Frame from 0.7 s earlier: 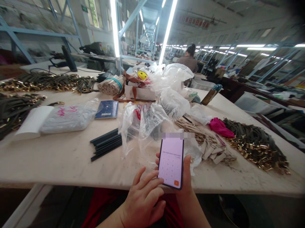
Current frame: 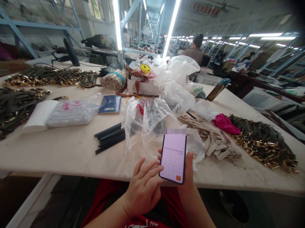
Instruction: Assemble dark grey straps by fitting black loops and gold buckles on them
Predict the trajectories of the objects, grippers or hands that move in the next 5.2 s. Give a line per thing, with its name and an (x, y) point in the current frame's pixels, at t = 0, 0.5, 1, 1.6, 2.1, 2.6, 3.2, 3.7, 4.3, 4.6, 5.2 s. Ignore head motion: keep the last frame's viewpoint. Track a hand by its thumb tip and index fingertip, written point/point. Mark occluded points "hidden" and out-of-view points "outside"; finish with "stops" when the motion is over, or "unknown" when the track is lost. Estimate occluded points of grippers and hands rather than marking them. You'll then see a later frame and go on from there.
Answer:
smartphone in dark case: (173, 156) (174, 157) (172, 158) (170, 160) (169, 162) (169, 163) (168, 163) stops
left hand: (156, 183)/(163, 185) (164, 192)/(166, 193) (166, 187)/(168, 184) (168, 185)/(169, 178) (169, 186)/(168, 178) (168, 187)/(168, 178) (168, 188)/(168, 178) (169, 188)/(168, 178) (168, 188)/(168, 177) (169, 189)/(168, 176) (171, 193)/(169, 179)
right hand: (190, 153)/(166, 150) (191, 152)/(166, 150) (188, 154)/(164, 153) (186, 156)/(164, 152) (186, 157)/(164, 154) (185, 158)/(162, 157) (184, 158)/(161, 155) (185, 158)/(162, 155) (184, 159)/(164, 156) stops

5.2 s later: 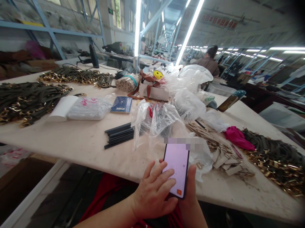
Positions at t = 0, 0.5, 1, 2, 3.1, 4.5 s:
left hand: (175, 196)/(175, 181) (175, 198)/(175, 184) (175, 195)/(174, 180) (168, 192)/(176, 186) (163, 187)/(172, 189) (174, 199)/(176, 186)

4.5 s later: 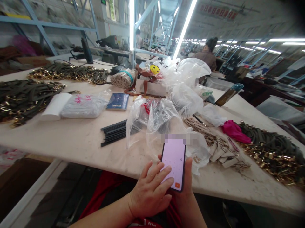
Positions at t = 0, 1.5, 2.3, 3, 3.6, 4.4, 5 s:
smartphone in dark case: (173, 163) (175, 166) (188, 180) (215, 203) (201, 194) (185, 183) (164, 158)
left hand: (170, 194)/(171, 181) (176, 209)/(180, 193) outside/(195, 216) outside outside outside/(185, 218) (163, 195)/(163, 178)
right hand: (187, 160)/(164, 158) (191, 162)/(166, 160) (207, 178)/(178, 172) (240, 198)/(201, 191) (223, 187)/(188, 185) (203, 174)/(172, 174) (178, 152)/(154, 152)

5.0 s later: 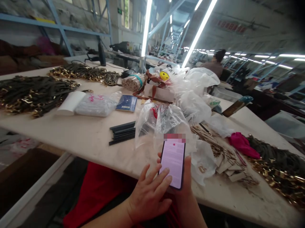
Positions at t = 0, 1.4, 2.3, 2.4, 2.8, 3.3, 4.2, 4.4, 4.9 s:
smartphone in dark case: (172, 161) (183, 155) (182, 159) stops
left hand: (169, 199)/(171, 181) (173, 183)/(181, 180) (175, 184)/(182, 175) (176, 189)/(183, 180) (179, 192)/(184, 181) (177, 185)/(181, 171) (179, 187)/(177, 186) (178, 186)/(176, 186) (174, 183)/(174, 182)
right hand: (186, 158)/(162, 155) (197, 152)/(176, 148) (196, 156)/(175, 152) (197, 156)/(174, 152) (198, 156)/(174, 152) (194, 157)/(174, 154) stops

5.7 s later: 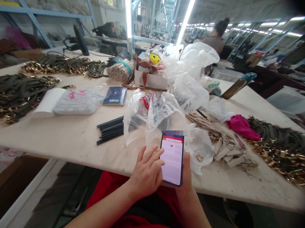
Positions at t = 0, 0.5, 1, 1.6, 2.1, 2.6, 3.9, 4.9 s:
smartphone in dark case: (171, 158) (172, 158) (175, 156) (170, 159) (171, 158) (172, 159) (182, 184) (184, 174)
left hand: (159, 168)/(164, 166) (164, 176)/(169, 177) (161, 178)/(166, 178) (170, 165)/(173, 161) (160, 162)/(164, 158) (158, 163)/(163, 161) (157, 194)/(166, 193) (153, 195)/(166, 195)
right hand: (188, 153)/(166, 149) (188, 153)/(165, 150) (189, 152)/(166, 151) (185, 154)/(168, 151) (188, 153)/(166, 149) (187, 154)/(166, 151) (207, 182)/(173, 169) (204, 168)/(173, 160)

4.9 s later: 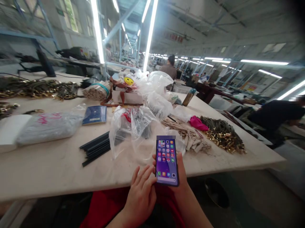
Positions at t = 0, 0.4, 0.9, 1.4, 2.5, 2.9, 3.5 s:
smartphone in dark case: (167, 161) (157, 149) (159, 150) (156, 152) (157, 156) (155, 158) (161, 151)
left hand: (149, 185)/(158, 179) (148, 177)/(153, 172) (159, 180)/(158, 180) (154, 177)/(153, 166) (150, 168)/(151, 158) (160, 161)/(155, 149) (151, 176)/(154, 177)
right hand: (178, 152)/(158, 154) (164, 141)/(148, 145) (165, 142)/(150, 146) (163, 145)/(149, 148) (162, 148)/(151, 151) (160, 152)/(153, 153) (167, 144)/(154, 146)

